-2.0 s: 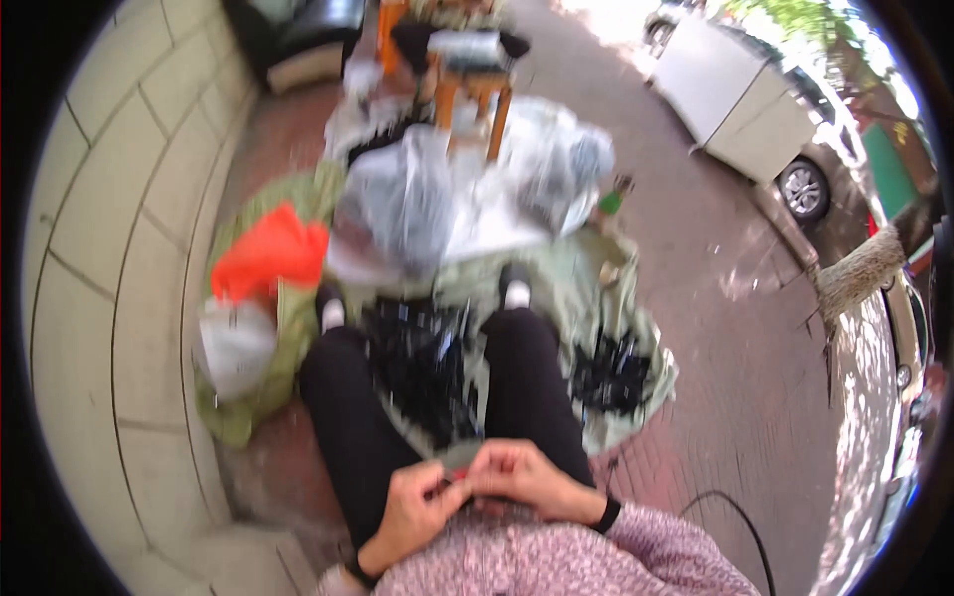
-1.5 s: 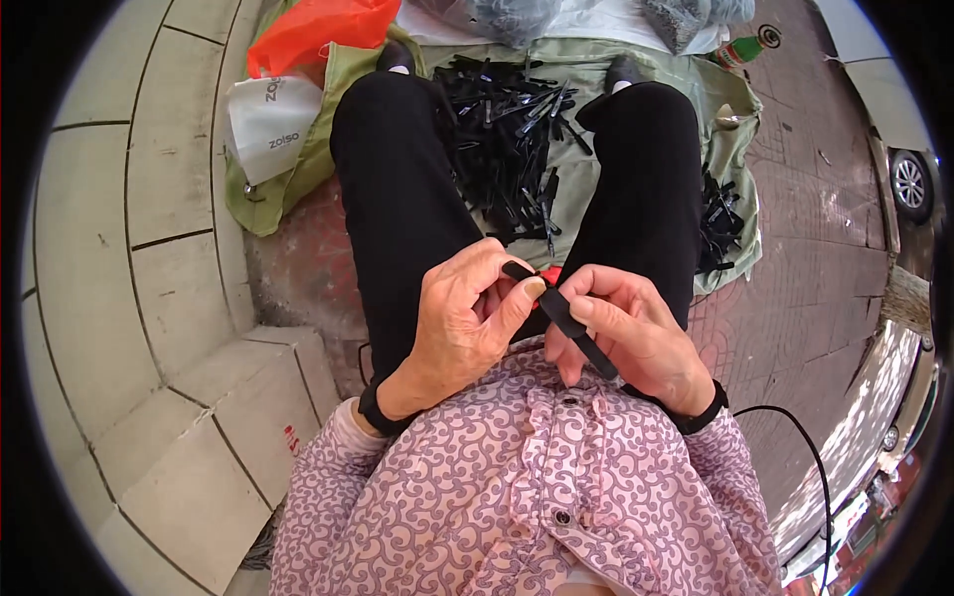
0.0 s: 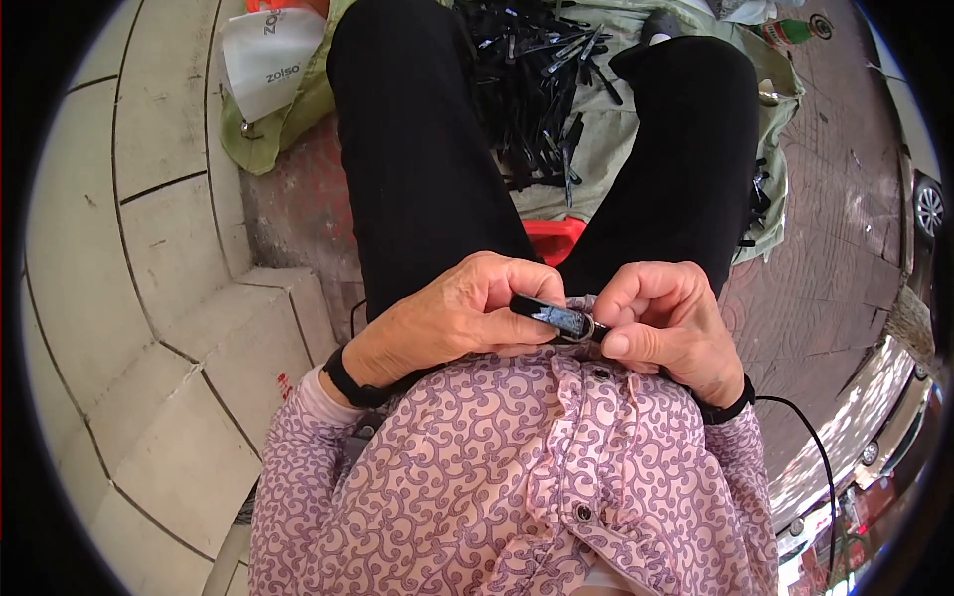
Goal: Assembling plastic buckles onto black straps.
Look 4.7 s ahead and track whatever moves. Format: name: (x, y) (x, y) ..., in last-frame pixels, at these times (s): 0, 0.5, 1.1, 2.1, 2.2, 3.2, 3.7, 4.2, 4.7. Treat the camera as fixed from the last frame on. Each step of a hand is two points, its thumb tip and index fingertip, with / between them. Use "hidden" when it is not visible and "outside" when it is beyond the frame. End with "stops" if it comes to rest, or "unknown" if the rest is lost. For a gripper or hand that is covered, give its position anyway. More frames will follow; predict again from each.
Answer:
black strap: (558, 317) (554, 362) (547, 327) (584, 254) (586, 244) (602, 234) (599, 231) (593, 224) (574, 248)
small metal buckle: (578, 326) (573, 362) (569, 336) (599, 279) (597, 273) (612, 266) (609, 264) (606, 262) (600, 272)
left hand: (561, 332)/(551, 336) (538, 350)/(498, 364) (570, 389)/(586, 319) (594, 315)/(598, 265) (597, 305)/(601, 277) (597, 281)/(587, 273) (588, 270)/(587, 263) (582, 274)/(583, 267) (587, 278)/(583, 283)
right hand: (602, 341)/(604, 326) (602, 376)/(605, 365) (598, 350)/(603, 344) (616, 306)/(618, 293) (612, 301)/(616, 288) (635, 280)/(642, 280) (636, 260)/(643, 269) (630, 255)/(631, 262) (623, 241)/(613, 236)

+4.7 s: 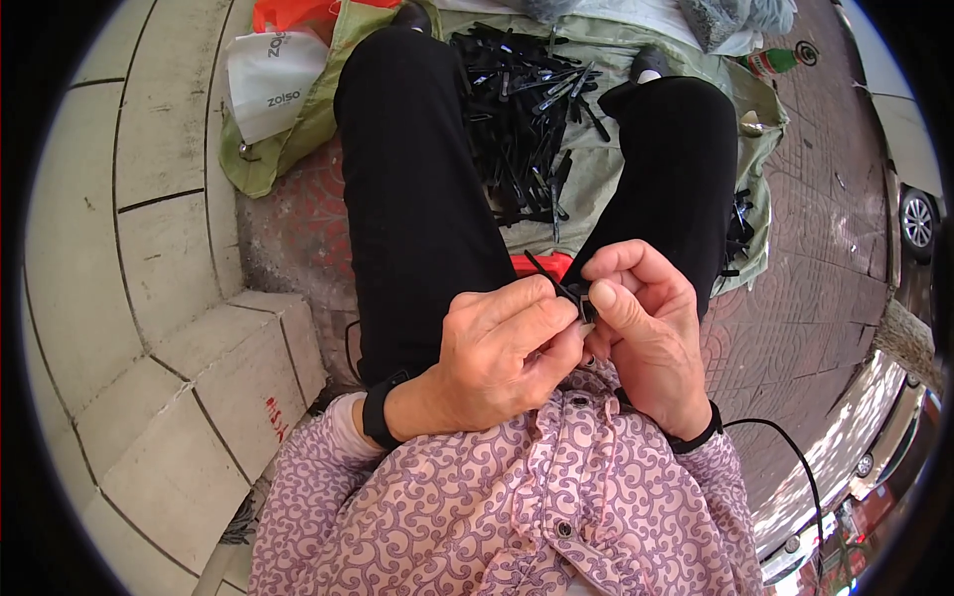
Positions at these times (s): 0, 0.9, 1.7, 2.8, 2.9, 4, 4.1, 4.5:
black strap: (560, 286) (583, 295) (590, 279) (578, 281) (579, 277) (717, 281) (755, 262) hidden
small metal buckle: (584, 308) (583, 314) (575, 297) (572, 300) (574, 296) (770, 258) (794, 255) hidden
small metal buckle: hidden hidden hidden hidden hidden hidden (501, 269) (478, 260)
left hand: (573, 314)/(569, 319) (587, 332)/(540, 337) (573, 310)/(544, 327) (569, 327)/(555, 345) (567, 325)/(553, 331) (527, 283)/(544, 293) (509, 277)/(536, 262) (486, 258)/(509, 255)
right hand: (606, 280)/(598, 274) (611, 266)/(594, 278) (627, 242)/(619, 262) (600, 274)/(600, 278) (598, 308)/(587, 306) (738, 260)/(737, 277) (780, 254)/(775, 265) (664, 227)/(660, 227)

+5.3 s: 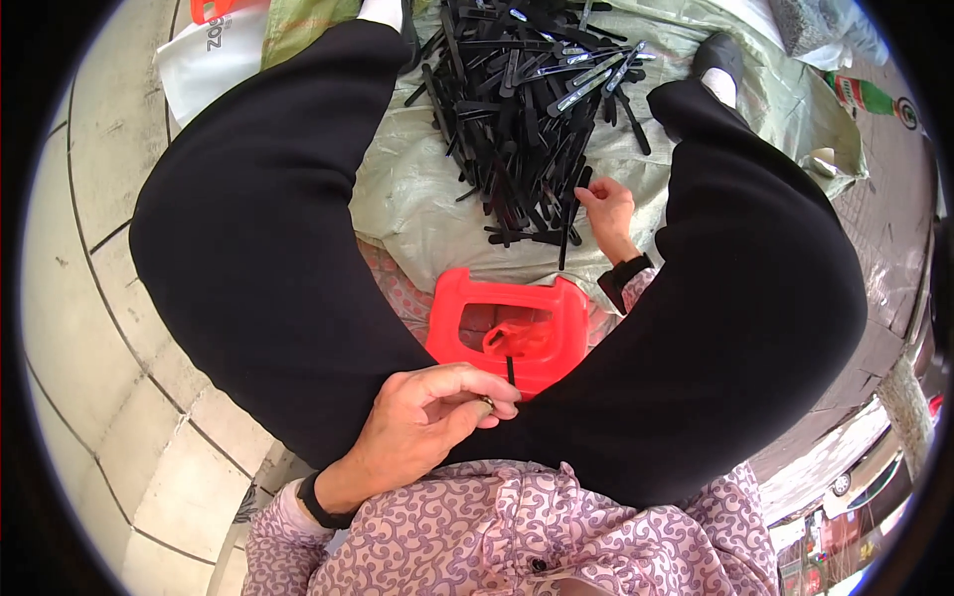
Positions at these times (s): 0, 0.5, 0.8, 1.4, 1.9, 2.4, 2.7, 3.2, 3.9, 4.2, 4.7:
black strap: (572, 221) (615, 327) (662, 510) (501, 543) (559, 525) (532, 508) (526, 515) (534, 518) (540, 494) (526, 517) (523, 517)
small metal buckle: (486, 402) (484, 428) (480, 481) (470, 505) (481, 476) (481, 493) (482, 512) (499, 533) (494, 493) (516, 499) (516, 514)
left hand: (485, 403)/(509, 394) (474, 434)/(494, 411) (471, 489)/(495, 455) (464, 518)/(479, 490) (472, 488)/(502, 459) (477, 486)/(476, 482) (472, 502)/(462, 512) (480, 525)/(469, 541) (466, 489)/(483, 463) (488, 510)/(510, 487) (491, 523)/(501, 487)
right hand: (581, 193)/(592, 194) (731, 264)/(730, 269) (653, 518)/(670, 497) (498, 552)/(497, 531) (559, 529)/(558, 516) (543, 504)/(529, 490) (534, 509)/(520, 497) (546, 517)/(532, 498) (552, 496)/(543, 480) (542, 508)/(534, 490) (501, 523)/(509, 510)

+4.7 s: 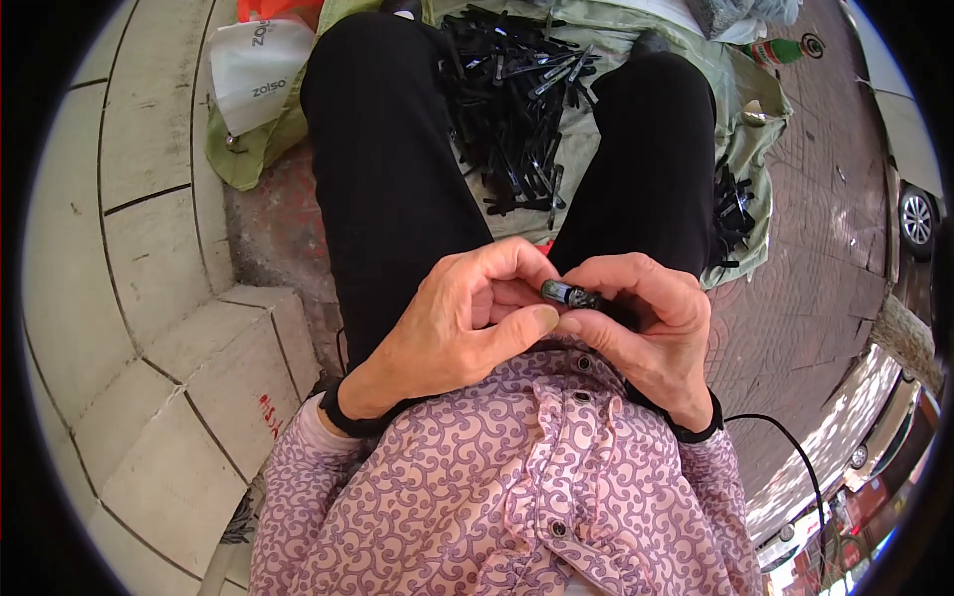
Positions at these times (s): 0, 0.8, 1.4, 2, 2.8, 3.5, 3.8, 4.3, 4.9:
black strap: (584, 299) (568, 360) (563, 414) (564, 420) (596, 333) (584, 333) (581, 328) (581, 322) (580, 308)
small metal buckle: (577, 298) (559, 360) (571, 414) (580, 420) (593, 332) (589, 348) (581, 347) stops
left hand: (557, 310)/(555, 283) (540, 349)/(521, 366) (533, 404)/(509, 425) (535, 411)/(510, 434) (578, 319)/(584, 297) (584, 292)/(550, 326) (577, 287)/(550, 325) (581, 292)/(548, 320) (580, 280)/(553, 318)
right hand: (564, 324)/(571, 285) (540, 380)/(562, 354) (551, 429)/(564, 404) (559, 441)/(566, 417) (615, 321)/(585, 314) (589, 357)/(594, 331) (581, 355)/(588, 339) (583, 345)/(593, 338) (585, 344)/(587, 330)

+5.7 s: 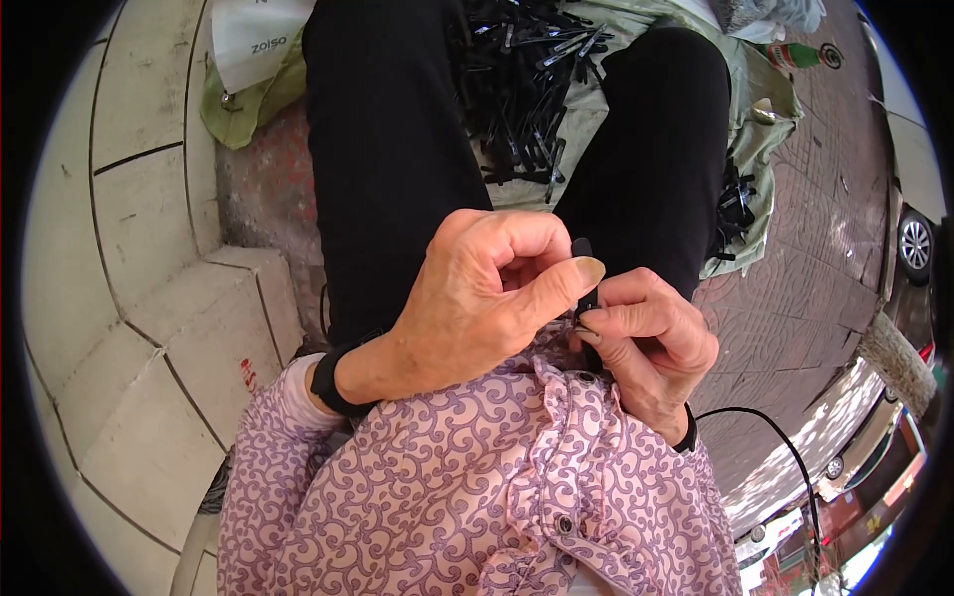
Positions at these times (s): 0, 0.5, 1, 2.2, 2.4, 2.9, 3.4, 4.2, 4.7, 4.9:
black strap: (587, 298) (590, 306) (589, 311) (590, 316) (585, 318) (565, 321) (566, 315) (572, 298) (535, 303) (529, 334)
small metal buckle: (583, 326) (594, 330) (588, 329) (594, 329) (586, 324) (565, 318) (551, 294) (571, 285) (560, 315) (554, 344)
left hand: (590, 265)/(549, 296) (609, 280)/(554, 301) (602, 284)/(548, 300) (598, 294)/(552, 308) (590, 299)/(544, 309) (560, 343)/(541, 319) (556, 312)/(522, 303) (563, 290)/(566, 255) (568, 347)/(576, 307) (532, 354)/(524, 363)
right hand: (577, 327)/(594, 320) (586, 333)/(597, 322) (585, 333)/(596, 322) (587, 331)/(598, 318) (584, 324)/(596, 307) (576, 319)/(581, 304) (569, 299)/(574, 292) (590, 292)/(573, 272) (586, 324)/(590, 290) (579, 350)/(582, 318)

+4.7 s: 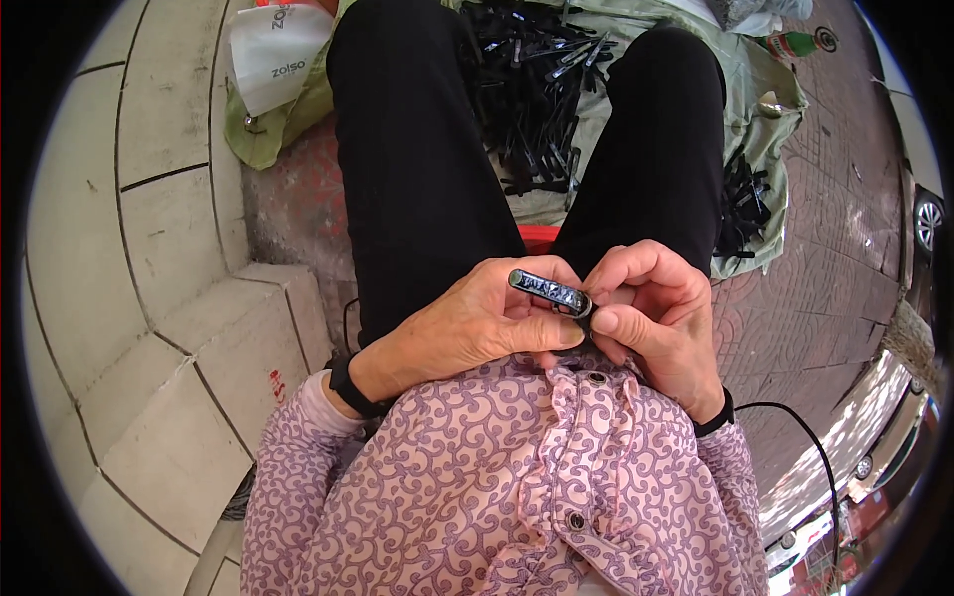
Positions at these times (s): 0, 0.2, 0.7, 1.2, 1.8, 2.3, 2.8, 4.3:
black strap: (552, 294) (548, 324) (539, 385) (541, 260) (552, 231) (572, 210) (606, 220) (594, 250)
small metal buckle: (575, 304) (572, 333) (560, 385) (566, 279) (582, 258) (589, 233) (599, 246) (596, 268)
left hand: (584, 333)/(591, 298) (552, 344)/(544, 354) (522, 369)/(482, 393) (563, 314)/(584, 276) (587, 279)/(593, 260) (597, 256)/(605, 257) (602, 263)/(581, 263) (588, 283)/(578, 280)
right hand: (600, 311)/(602, 278) (594, 336)/(596, 306) (586, 396)/(596, 366) (596, 307)/(611, 280) (596, 281)/(620, 252) (611, 265)/(627, 240) (646, 240)/(631, 216) (617, 263)/(618, 261)

